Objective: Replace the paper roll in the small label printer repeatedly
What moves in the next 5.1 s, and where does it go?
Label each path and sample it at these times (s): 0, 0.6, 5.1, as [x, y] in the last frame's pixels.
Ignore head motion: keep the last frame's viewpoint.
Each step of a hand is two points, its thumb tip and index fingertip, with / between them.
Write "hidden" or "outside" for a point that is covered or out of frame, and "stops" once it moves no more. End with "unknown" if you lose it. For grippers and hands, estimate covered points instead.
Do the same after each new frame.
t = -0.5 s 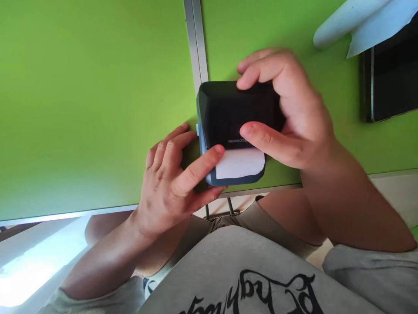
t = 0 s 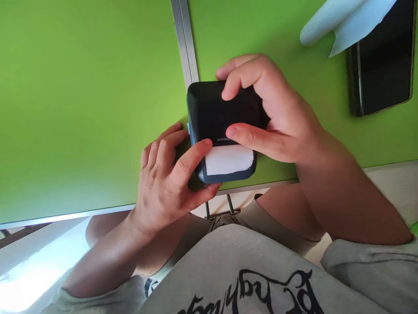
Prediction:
thick white paper roll with small core: [229, 160] [229, 160] [304, 75]
left hand: [213, 177]/[208, 140] [221, 184]/[190, 118] [225, 195]/[192, 115]
right hand: [232, 148]/[221, 108] [231, 96]/[211, 68] [259, 104]/[284, 94]

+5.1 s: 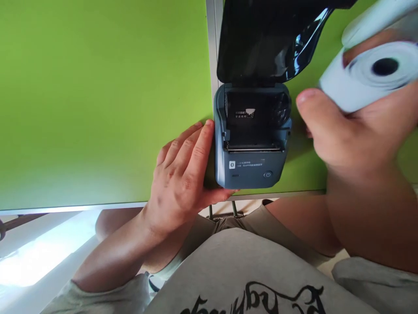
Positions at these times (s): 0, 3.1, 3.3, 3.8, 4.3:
thick white paper roll with small core: [369, 77] [331, 73] stops
thin white paper roll with wide black core: [374, 19] [268, 107] [256, 116] [253, 136] [257, 141]
left hand: [245, 202]/[221, 114] [242, 190]/[218, 119] [242, 190]/[219, 117] [236, 189]/[246, 144] [233, 186]/[250, 149]
right hand: [293, 106]/[324, 97] [260, 118]/[255, 127] [260, 121]/[256, 139] [273, 184]/[268, 174] [338, 71]/outside

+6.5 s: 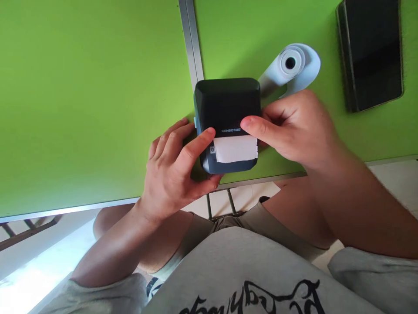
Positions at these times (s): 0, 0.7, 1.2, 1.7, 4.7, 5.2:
thin white paper roll with wide black core: [236, 149] [236, 149] [233, 149] [234, 146] [328, 22] [317, 24]
left hand: [221, 171]/[213, 129] [224, 176]/[202, 110] [226, 174]/[206, 114] [225, 175]/[201, 120] [214, 75]/[192, 85] unknown
right hand: [229, 124]/[274, 141] [242, 124]/[279, 141] [239, 140]/[266, 143] [235, 141]/[278, 142] [311, 55]/[332, 2] [298, 69]/[300, 11]

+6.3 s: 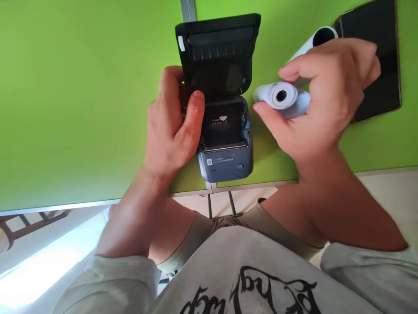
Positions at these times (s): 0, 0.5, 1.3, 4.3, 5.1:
thick white paper roll with small core: [279, 98] [273, 113] [238, 96] [230, 159] [227, 162]
left hand: [208, 92]/[197, 90] [205, 93]/[197, 89] [205, 96]/[202, 91] [237, 163]/[214, 75] [225, 135]/[221, 99]
right hand: [245, 113]/[275, 81] [258, 125]/[262, 90] [230, 120]/[226, 77] unknown

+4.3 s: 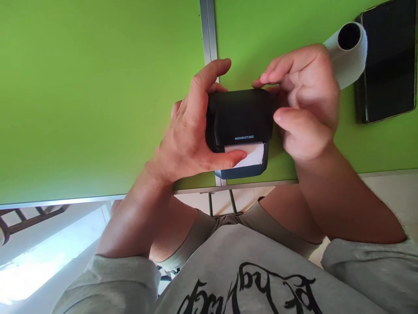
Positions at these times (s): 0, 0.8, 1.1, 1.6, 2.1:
left hand: [255, 158]/[234, 68] [245, 129]/[238, 93] [246, 130]/[233, 91] [244, 185]/[211, 99] [241, 186]/[212, 114]

